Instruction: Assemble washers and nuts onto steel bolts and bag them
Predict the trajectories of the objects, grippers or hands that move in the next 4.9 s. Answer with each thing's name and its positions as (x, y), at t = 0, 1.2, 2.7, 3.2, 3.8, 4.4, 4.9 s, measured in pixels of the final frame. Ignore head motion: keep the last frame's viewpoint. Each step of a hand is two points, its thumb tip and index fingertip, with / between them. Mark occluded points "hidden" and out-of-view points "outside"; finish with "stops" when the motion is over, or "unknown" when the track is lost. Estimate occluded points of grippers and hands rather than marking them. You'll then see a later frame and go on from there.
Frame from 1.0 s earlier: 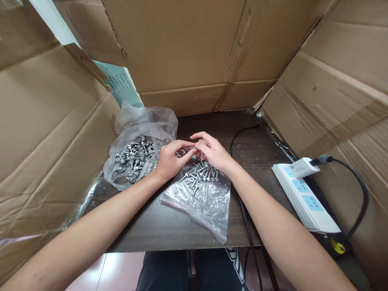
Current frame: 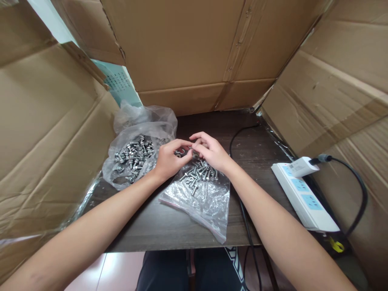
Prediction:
left hand: (192, 150)/(194, 146) (192, 151)/(195, 146) (191, 154)/(192, 150) (194, 156)/(195, 154) stops
right hand: (193, 145)/(190, 141) (193, 145)/(189, 143) (194, 151)/(186, 143) (196, 147)/(189, 143) (197, 155)/(189, 146) stops

